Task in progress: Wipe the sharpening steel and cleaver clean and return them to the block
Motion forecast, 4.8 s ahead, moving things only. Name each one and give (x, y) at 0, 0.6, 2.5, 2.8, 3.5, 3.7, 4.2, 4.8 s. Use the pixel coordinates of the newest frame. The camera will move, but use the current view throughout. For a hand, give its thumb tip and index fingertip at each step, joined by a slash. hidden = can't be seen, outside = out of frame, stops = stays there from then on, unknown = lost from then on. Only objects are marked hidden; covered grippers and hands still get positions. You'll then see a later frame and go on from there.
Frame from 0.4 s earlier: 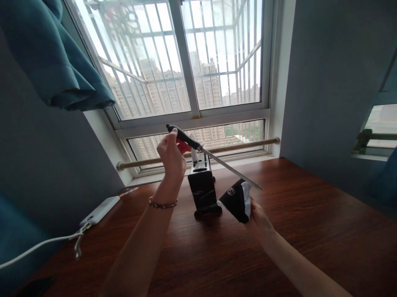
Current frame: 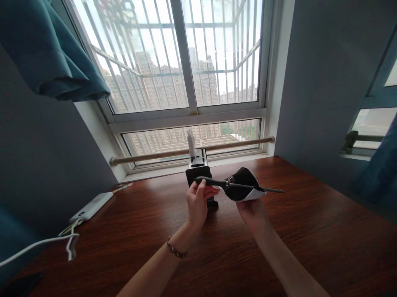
black and light grey cloth: (243, 186) (232, 201) (294, 196) (266, 186) (236, 206) (236, 208) (234, 211) (231, 216)
black-handled sharpening steel: (234, 185) (235, 209) (243, 234) (238, 221) (233, 216) (233, 216) (231, 216) (229, 216)
left hand: (204, 180)/(207, 184) (222, 227)/(231, 232) (234, 247)/(236, 256) (231, 246)/(232, 247) (226, 237)/(229, 241) (224, 235)/(230, 242) (221, 227)/(227, 239) (221, 231)/(228, 241)
right hand: (251, 181)/(246, 177) (236, 205)/(237, 200) (303, 188)/(295, 189) (270, 185)/(271, 185) (237, 213)/(236, 204) unknown

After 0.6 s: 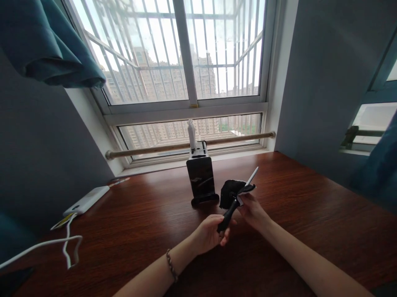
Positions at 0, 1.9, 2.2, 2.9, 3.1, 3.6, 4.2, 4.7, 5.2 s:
black and light grey cloth: (234, 192) (297, 188) (269, 178) (239, 197) (239, 198) (237, 202) (234, 206) (238, 204) (230, 216)
black-handled sharpening steel: (238, 200) (247, 225) (241, 212) (236, 207) (236, 207) (234, 207) (232, 207) (230, 204) (230, 204)
left hand: (224, 218)/(233, 224) (238, 238)/(240, 247) (235, 237)/(235, 238) (229, 228)/(232, 232) (227, 226)/(233, 233) (223, 219)/(230, 231) (224, 222)/(231, 232) (223, 217)/(229, 229) (222, 215)/(219, 240)
right hand: (239, 196)/(239, 192) (306, 180)/(298, 181) (273, 177)/(274, 176) (240, 204)/(238, 195) unknown

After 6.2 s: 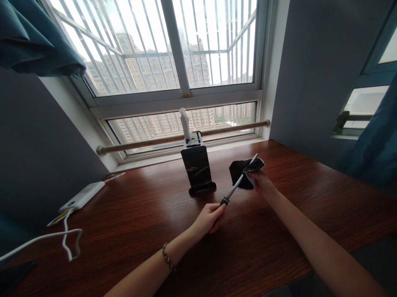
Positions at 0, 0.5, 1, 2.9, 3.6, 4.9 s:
black and light grey cloth: (246, 172) (259, 168) hidden (258, 167) (245, 176) (249, 173)
left hand: (226, 204)/(222, 217) (225, 208)/(220, 217) (226, 211)/(220, 221) (224, 204)/(226, 214) (225, 206)/(224, 208) (222, 203)/(222, 211)
right hand: (246, 173)/(247, 168) (261, 161)/(262, 160) unknown

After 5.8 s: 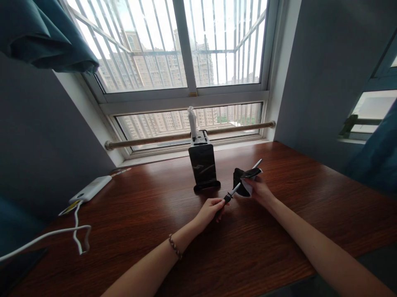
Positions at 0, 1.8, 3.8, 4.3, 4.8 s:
black and light grey cloth: (245, 181) (237, 194) hidden (263, 165) (263, 168)
right hand: (243, 179)/(244, 176) (233, 195)/(233, 190) unknown

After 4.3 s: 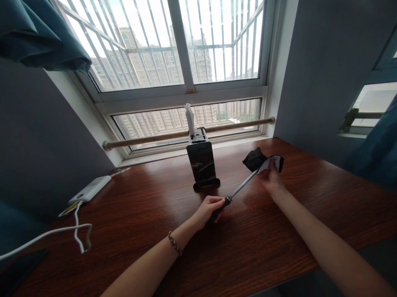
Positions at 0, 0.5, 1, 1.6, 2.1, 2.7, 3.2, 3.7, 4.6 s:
black and light grey cloth: (262, 162) (262, 164) (235, 194) (247, 177) (234, 195) stops
black-handled sharpening steel: (238, 191) (232, 185) (233, 186) (228, 183) (234, 182) (233, 179) (230, 182) (227, 180) (233, 181)
left hand: (225, 199)/(231, 205) (222, 195)/(228, 200) (223, 196)/(228, 204) (223, 197)/(226, 201) (225, 195)/(229, 205) (222, 194)/(223, 203) (226, 202)/(228, 207) (223, 196)/(223, 202) (224, 202)/(225, 210)
right hand: (270, 157)/(267, 157) (264, 159)/(263, 160) (231, 192)/(229, 185) (248, 169)/(248, 169) (228, 197)/(226, 194) (231, 192)/(231, 189) (230, 195)/(228, 193) (231, 193)/(231, 188) (233, 195)/(229, 193)

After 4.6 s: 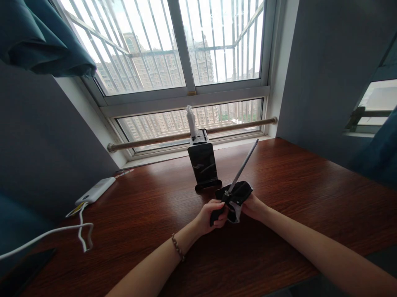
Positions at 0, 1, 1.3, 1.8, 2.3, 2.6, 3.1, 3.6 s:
black and light grey cloth: (236, 199) (236, 199) (237, 199) (237, 198) (238, 197) (240, 193) (254, 175) (270, 171)
left hand: (225, 204)/(226, 212) (222, 199)/(227, 209) (224, 202)/(225, 211) (233, 205)/(226, 205) (227, 199)/(228, 202) (224, 200)/(226, 202) (228, 205)/(231, 206) (215, 192)/(226, 182)
right hand: (234, 197)/(231, 195) (232, 193)/(228, 198) (233, 200)/(228, 198) (231, 199)/(231, 192) (233, 195)/(234, 191) (236, 190)/(238, 185) (256, 165)/(256, 165) (272, 160)/(269, 162)

